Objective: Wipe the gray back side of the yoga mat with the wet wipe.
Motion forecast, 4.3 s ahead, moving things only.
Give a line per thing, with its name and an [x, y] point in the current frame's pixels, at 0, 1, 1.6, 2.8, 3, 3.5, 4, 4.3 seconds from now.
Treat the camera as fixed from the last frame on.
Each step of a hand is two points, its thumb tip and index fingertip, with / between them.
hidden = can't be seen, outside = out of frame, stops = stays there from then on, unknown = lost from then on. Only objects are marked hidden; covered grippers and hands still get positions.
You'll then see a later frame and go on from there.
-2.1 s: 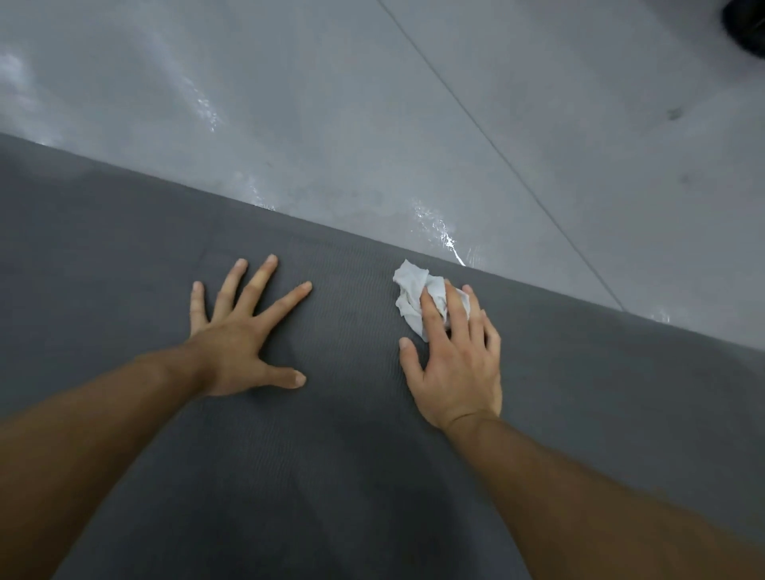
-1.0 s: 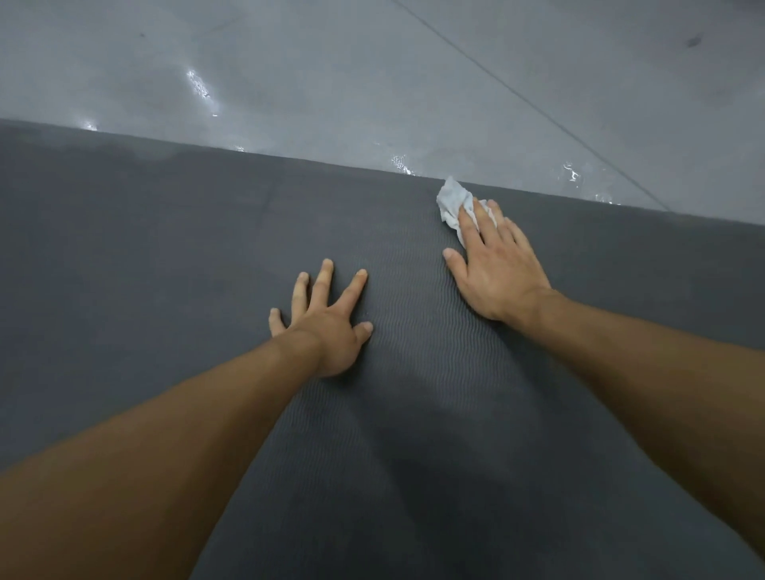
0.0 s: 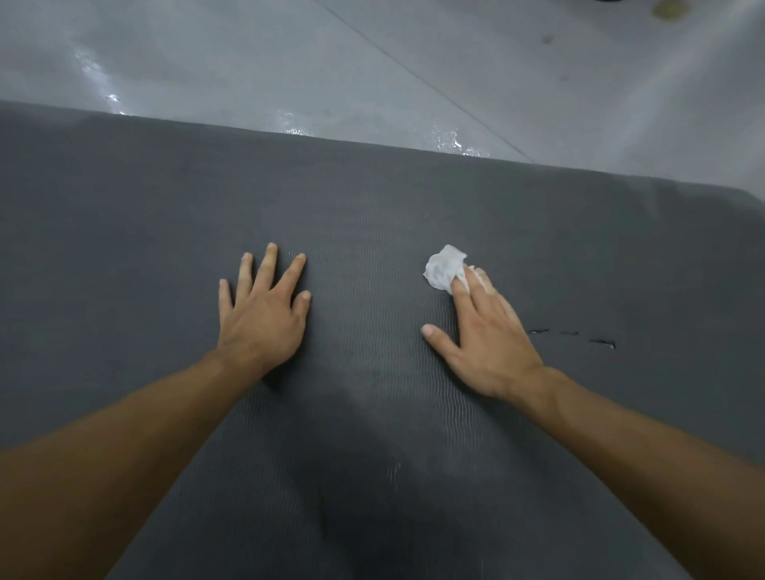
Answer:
white wet wipe: [448, 270] [462, 334] [548, 309] [461, 361] [432, 390] [481, 310] [422, 374] [490, 254]
left hand: [305, 288]/[297, 249] [376, 333]/[369, 285] [375, 333]/[369, 286] [377, 335]/[369, 286] [376, 334]/[370, 286] [376, 335]/[369, 286] [376, 337]/[369, 287] [370, 334]/[367, 285]
right hand: [427, 323]/[457, 273] [439, 417]/[460, 348] [521, 340]/[547, 303] [427, 437]/[453, 354] [413, 463]/[421, 381] [448, 366]/[471, 303] [421, 448]/[414, 366] [458, 287]/[488, 244]

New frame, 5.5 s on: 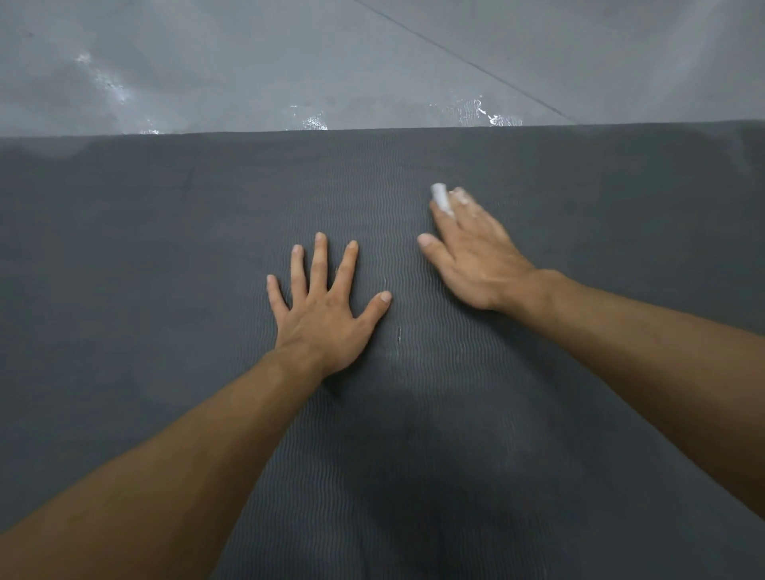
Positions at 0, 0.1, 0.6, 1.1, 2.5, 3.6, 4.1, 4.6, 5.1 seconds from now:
white wet wipe: [445, 200] [414, 208] [540, 180] [473, 276] [369, 404] [453, 233] [403, 422] [554, 346] [383, 556]
left hand: [386, 291]/[352, 239] [386, 291]/[352, 239] [385, 291]/[351, 240] [375, 306]/[349, 251] [303, 383]/[298, 324] [252, 379]/[235, 332] [279, 376]/[267, 329] [374, 371]/[364, 320] [361, 386]/[356, 330]
right hand: [423, 235]/[439, 190] [399, 241]/[406, 199] [520, 201]/[538, 181] [467, 338]/[471, 267] [380, 494]/[356, 404] [419, 286]/[444, 228] [385, 519]/[392, 417] [512, 407]/[540, 338] outside/[375, 561]

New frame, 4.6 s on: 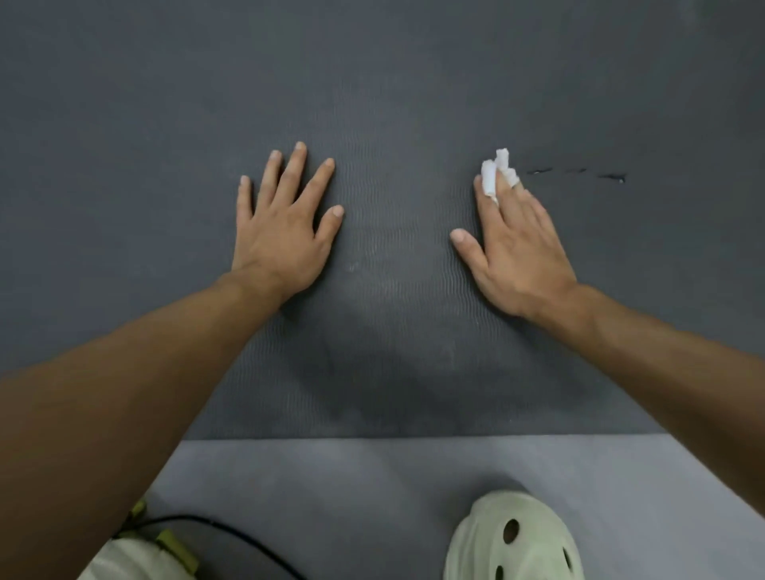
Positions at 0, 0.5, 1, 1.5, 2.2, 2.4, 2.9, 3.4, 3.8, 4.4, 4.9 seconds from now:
white wet wipe: [498, 173] [345, 350] [359, 255] [473, 272] [431, 374] [541, 284] [402, 369] [542, 184] [402, 330] [446, 203] [491, 123]
left hand: [334, 204]/[323, 159] [322, 219]/[315, 169] [317, 224]/[310, 174] [316, 224]/[308, 176] [318, 241]/[308, 192] [318, 242]/[306, 193] [335, 263]/[327, 213] stops
right hand: [459, 230]/[488, 174] [362, 429]/[338, 356] [350, 336]/[355, 259] [449, 340]/[465, 274] [457, 441]/[427, 374] [545, 350]/[530, 288] [429, 436]/[399, 370] [506, 248]/[523, 192] [419, 403]/[398, 331] [426, 278]/[439, 207] [469, 187]/[479, 132]

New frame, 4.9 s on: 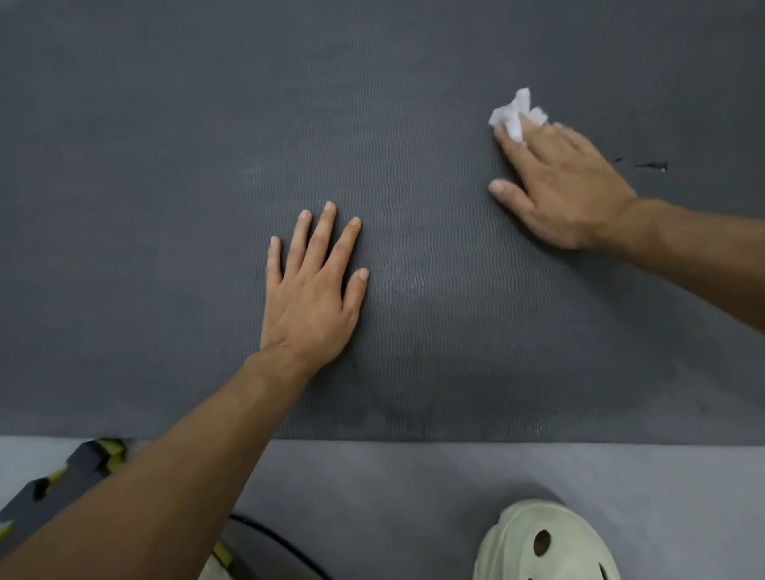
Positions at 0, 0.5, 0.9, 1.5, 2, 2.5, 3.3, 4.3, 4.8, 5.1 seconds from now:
white wet wipe: [516, 115] [377, 273] [401, 231] [269, 186] [345, 246] [301, 179] [252, 202] [352, 240] [270, 229] [295, 271]
left hand: [358, 266]/[347, 216] [339, 257]/[334, 215] [363, 232]/[371, 212] [272, 178]/[269, 182] [356, 275]/[359, 221] [330, 211]/[311, 167] [277, 239]/[254, 193] [381, 300]/[371, 244] [277, 262]/[267, 208] [324, 335]/[315, 276]
right hand: [493, 183]/[504, 124] [384, 351]/[368, 290] [412, 242]/[398, 210] [486, 211]/[484, 194] [496, 215]/[500, 171] stops

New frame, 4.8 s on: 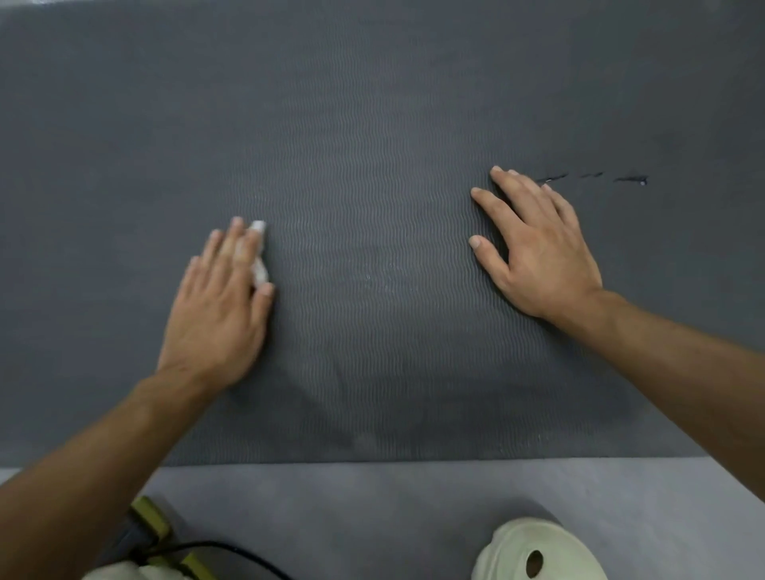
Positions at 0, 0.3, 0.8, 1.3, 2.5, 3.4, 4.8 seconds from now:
white wet wipe: [256, 251] [282, 292] [301, 273] [304, 225] [378, 245] [388, 226] [330, 85]
left hand: [264, 284]/[253, 230] [312, 356]/[302, 297] [297, 302]/[284, 254] [339, 271]/[323, 223] [389, 298]/[394, 247] [392, 277]/[409, 229] [328, 100]/[322, 59]

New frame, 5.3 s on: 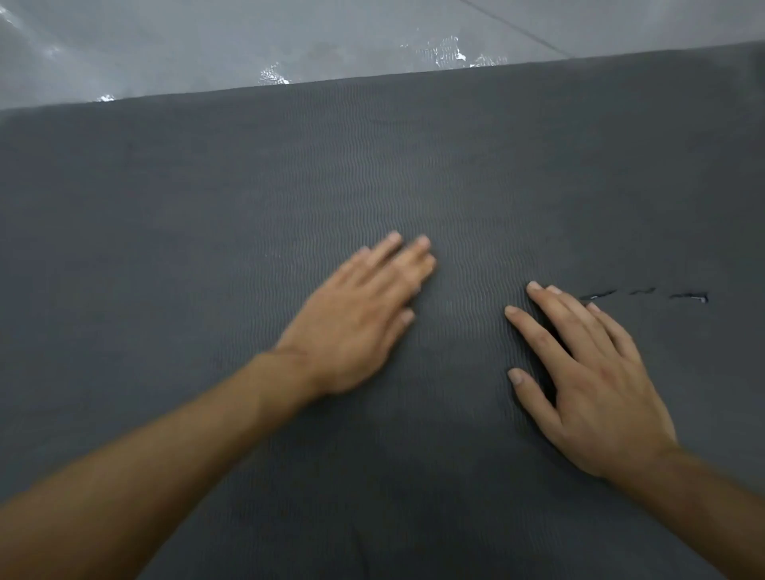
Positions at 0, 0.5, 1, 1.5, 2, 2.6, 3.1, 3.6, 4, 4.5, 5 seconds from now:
white wet wipe: [358, 190] [373, 188] [384, 177] [437, 238] [460, 339] [542, 297] [442, 415] [579, 316] [498, 386] [543, 366] [645, 328]
left hand: [406, 308]/[419, 257] [397, 239]/[391, 192] [379, 190]/[375, 155] [455, 296]/[450, 241] [418, 338]/[415, 273] [366, 349]/[348, 292] stops
right hand: [520, 366]/[518, 306] [518, 366]/[517, 305] [517, 365]/[517, 301] [506, 371]/[517, 298] [466, 393]/[470, 314] [503, 348]/[525, 281] [427, 511]/[429, 415] [523, 387]/[559, 310] [482, 471]/[489, 385] [504, 454]/[530, 365] [594, 389]/[628, 322]

